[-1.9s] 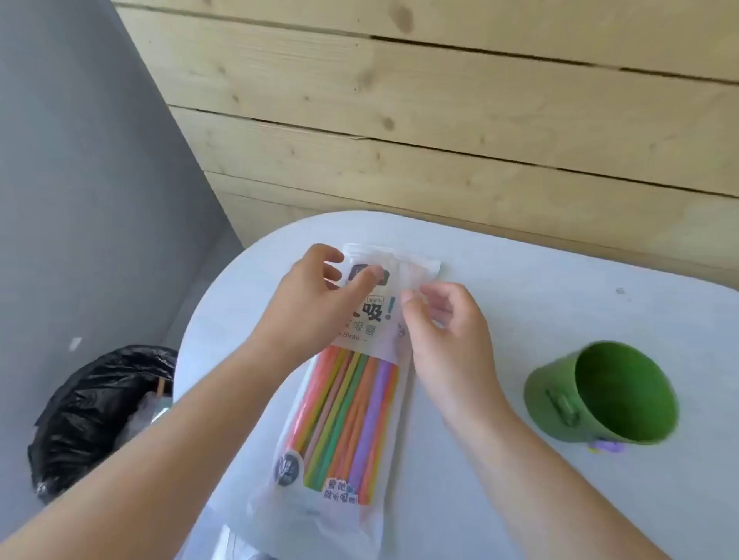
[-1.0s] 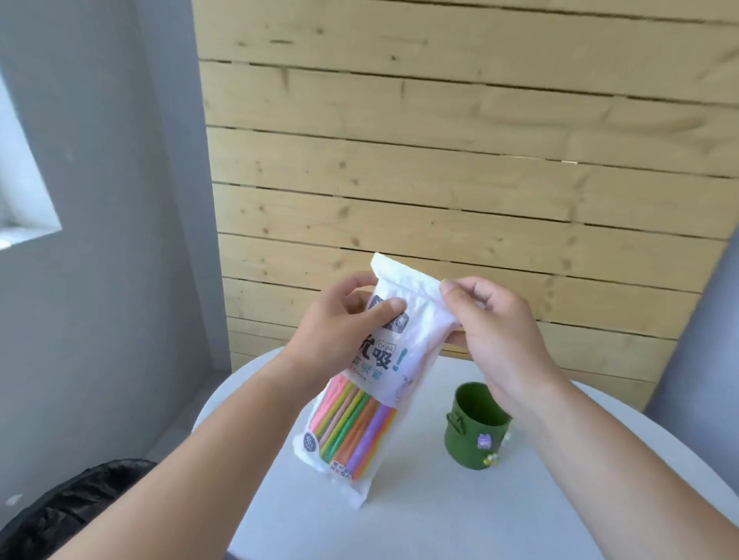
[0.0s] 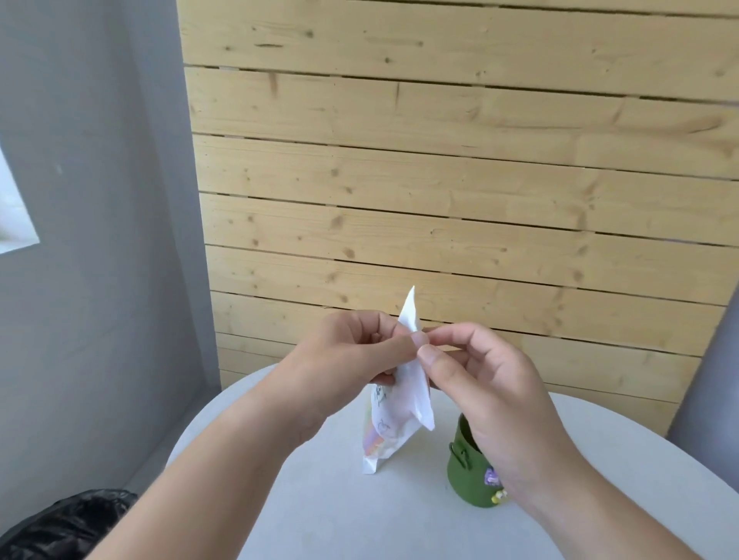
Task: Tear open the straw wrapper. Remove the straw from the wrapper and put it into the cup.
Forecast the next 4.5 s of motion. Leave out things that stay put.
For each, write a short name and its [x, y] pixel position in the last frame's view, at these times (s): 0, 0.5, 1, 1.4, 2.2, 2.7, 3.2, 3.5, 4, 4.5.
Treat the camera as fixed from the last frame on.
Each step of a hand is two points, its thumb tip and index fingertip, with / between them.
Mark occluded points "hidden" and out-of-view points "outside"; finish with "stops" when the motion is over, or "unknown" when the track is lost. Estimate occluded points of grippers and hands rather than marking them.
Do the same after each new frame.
white plastic straw packet: [396, 398] [408, 415] [405, 418] [410, 427] [408, 418] [410, 372] [362, 382] [346, 368] [323, 291] [354, 275]
left hand: [423, 338]/[415, 355] [424, 351]/[424, 373] [422, 366]/[423, 385] [422, 378]/[410, 394] [409, 367]/[400, 387] [394, 338]/[392, 415] [370, 320]/[422, 363] [354, 309]/[378, 339] [388, 310]/[356, 311] [425, 334]/[368, 304]
right hand: [425, 354]/[419, 345] [429, 364]/[424, 359] [425, 367]/[427, 386] [431, 383]/[456, 418] [435, 365]/[451, 379] [468, 333]/[467, 352] [433, 371]/[436, 387] [433, 376]/[432, 388] [442, 385]/[406, 395] [442, 398]/[416, 410]

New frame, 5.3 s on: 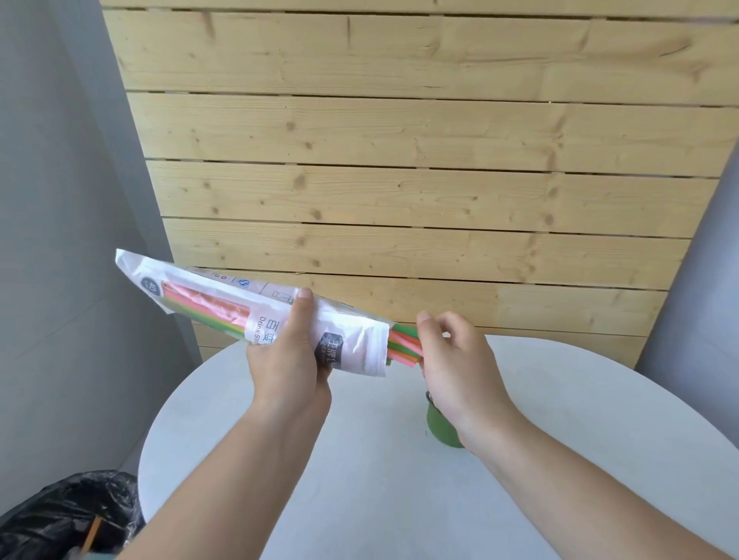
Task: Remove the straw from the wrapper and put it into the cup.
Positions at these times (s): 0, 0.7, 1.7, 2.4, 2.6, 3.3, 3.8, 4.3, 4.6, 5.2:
white plastic straw packet: [263, 314] [257, 324] [261, 328] [231, 334] [243, 332] [276, 338] [272, 337] [277, 333] [268, 320] [246, 316]
bunch of straws (green, pink, blue, red, yellow): [404, 341] [414, 338] [453, 335] [554, 356] [582, 361] [602, 364] [554, 365] [552, 350] stops
left hand: [310, 288]/[308, 298] [307, 296]/[295, 316] [313, 299]/[302, 319] [287, 303]/[268, 329] [298, 302]/[281, 324] [328, 316]/[311, 337] [327, 316]/[317, 332] [331, 312]/[323, 327] [321, 295]/[319, 307] [302, 290]/[291, 304]
right hand: [423, 312]/[428, 345] [435, 310]/[435, 331] [485, 298]/[492, 329] [593, 308]/[617, 332] [619, 307]/[639, 330] [600, 285]/[616, 314] [541, 273]/[567, 284] [532, 266]/[548, 256] [441, 298]/[448, 336] [436, 309]/[440, 341]

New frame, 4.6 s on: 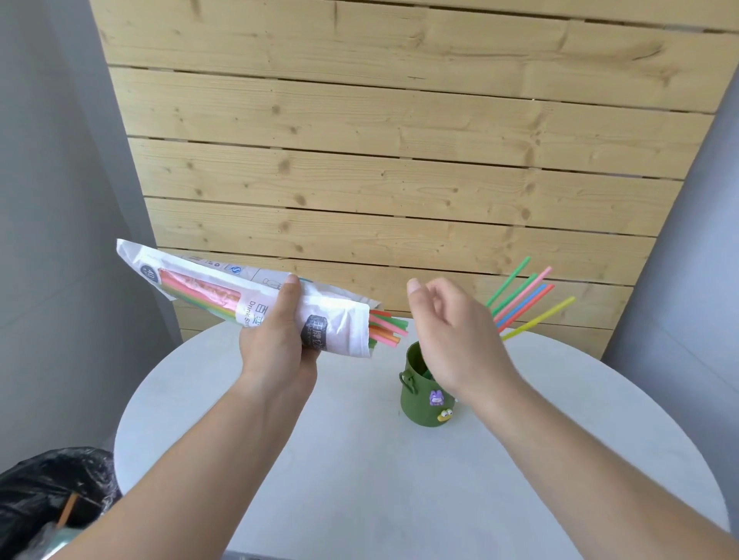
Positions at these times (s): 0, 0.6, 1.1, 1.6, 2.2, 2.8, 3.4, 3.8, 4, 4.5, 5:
white plastic straw packet: [246, 298] [225, 293] [234, 303] [226, 303] [218, 300] [223, 303] [222, 306] [216, 303] [216, 305] [212, 305] [190, 308]
bunch of straws (pink, green, orange): hidden [378, 319] [383, 318] [384, 321] [392, 309] [390, 315] [398, 313] [407, 302] [412, 301] [447, 287] [517, 291]
left hand: [299, 275]/[298, 288] [280, 270]/[270, 285] [288, 281]/[278, 299] [282, 279]/[270, 296] [277, 275]/[268, 291] [279, 280]/[269, 293] [279, 281]/[267, 298] [275, 283]/[263, 296] [275, 284]/[260, 298] [272, 286]/[256, 299] [254, 285]/[234, 299]
right hand: [412, 280]/[417, 317] [409, 292]/[412, 323] [416, 286]/[420, 321] [428, 281]/[416, 319] [444, 279]/[446, 307] [422, 291]/[427, 310] [431, 287]/[441, 302] [450, 284]/[458, 288] [461, 281]/[465, 286] [513, 262]/[521, 265] [568, 265]/[573, 272]

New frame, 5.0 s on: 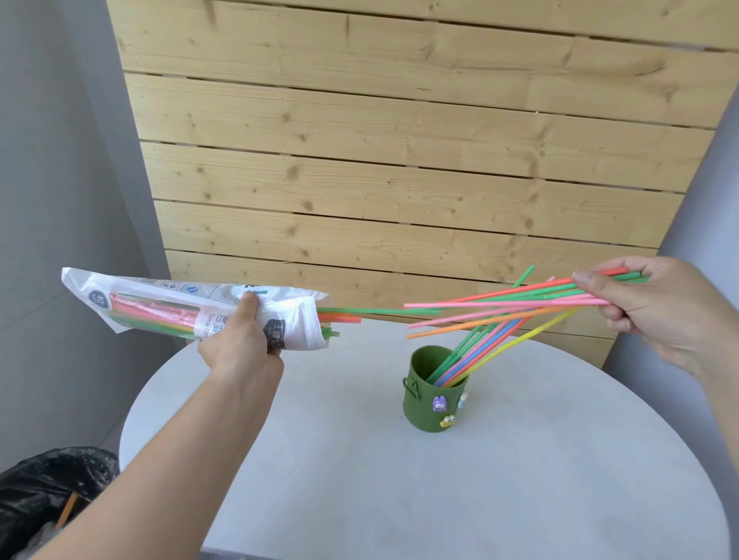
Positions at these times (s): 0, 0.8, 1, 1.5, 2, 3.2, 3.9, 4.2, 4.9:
white plastic straw packet: [199, 311] [240, 313] [238, 313] [229, 314] [235, 315] [232, 315] [241, 289] [233, 291] [226, 298]
bunch of straws (pink, green, orange): [522, 300] [519, 330] [518, 316] [538, 313] [506, 339] [485, 322] stops
bunch of straws (orange, green, red): hidden hidden hidden hidden hidden hidden [376, 324] [378, 315] [389, 303]
left hand: [261, 288]/[242, 302] [299, 301]/[285, 311] [296, 299]/[282, 311] [289, 297]/[273, 310] [293, 300]/[280, 311] [287, 299]/[278, 310] [302, 273]/[290, 272] [294, 271]/[282, 278] [283, 277]/[271, 288]
right hand: [572, 275]/[576, 281] [529, 282]/[545, 282] [534, 269]/[554, 274] [573, 269]/[583, 265] [510, 293]/[526, 294] [501, 237]/[507, 242] [370, 314]/[376, 326] [393, 316]/[391, 318] [419, 292]/[424, 290]

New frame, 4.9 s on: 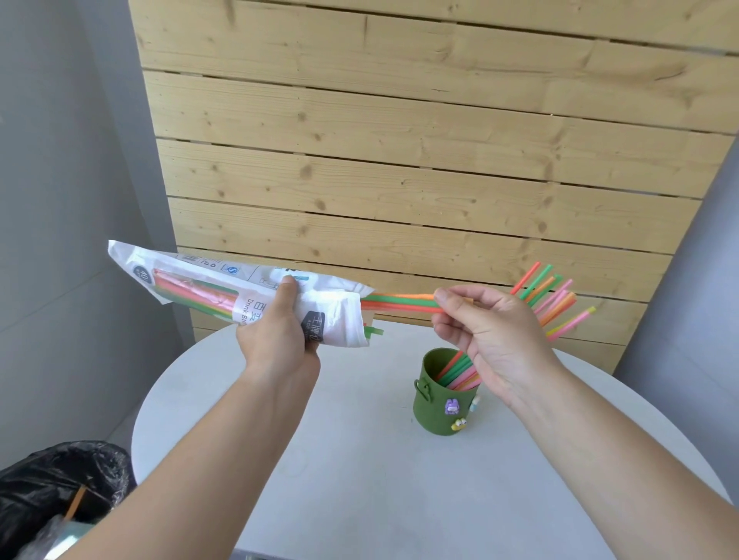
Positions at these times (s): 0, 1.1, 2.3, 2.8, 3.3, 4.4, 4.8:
white plastic straw packet: [241, 296] [248, 311] [265, 315] [267, 315] [270, 316] [295, 226] [283, 271]
bunch of straws (orange, green, red): [404, 304] [542, 268] [483, 315] [464, 308] [475, 307] stops
left hand: [299, 276]/[285, 286] [303, 292]/[290, 300] [318, 300]/[308, 308] [318, 301]/[307, 306] [322, 301]/[314, 307] [359, 262]/[326, 253] [334, 274]/[325, 269]
right hand: [436, 293]/[441, 292] [584, 236]/[584, 231] [489, 280]/[493, 271] [458, 283]/[469, 263] [448, 262]/[455, 237] [405, 350]/[397, 370] [423, 330]/[396, 363]

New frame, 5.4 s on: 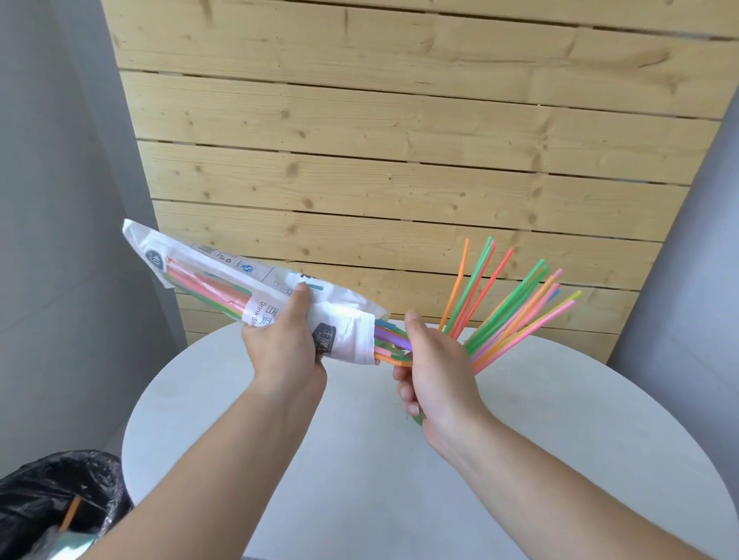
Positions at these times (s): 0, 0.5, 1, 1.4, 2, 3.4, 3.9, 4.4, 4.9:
white plastic straw packet: [256, 296] [237, 303] [219, 308] [229, 315] [228, 312] [237, 313] [238, 312] [235, 306] [252, 256]
bunch of straws (purple, green, orange): [394, 343] [385, 327] [427, 277] [462, 280] [523, 271] [451, 305] [452, 324] stops
left hand: [308, 283]/[295, 282] [293, 285]/[282, 293] [273, 280]/[263, 290] [282, 291]/[272, 299] [280, 291]/[269, 299] [289, 292]/[279, 299] [291, 291]/[281, 298] [287, 280]/[277, 287] [315, 261]/[306, 254]
right hand: [409, 315]/[399, 347] [416, 297]/[413, 317] [484, 228]/[495, 252] [519, 229]/[527, 253] [552, 205]/[572, 224] [449, 259]/[466, 236] [454, 239]/[467, 236] [437, 248]/[430, 280] [395, 329]/[386, 349]

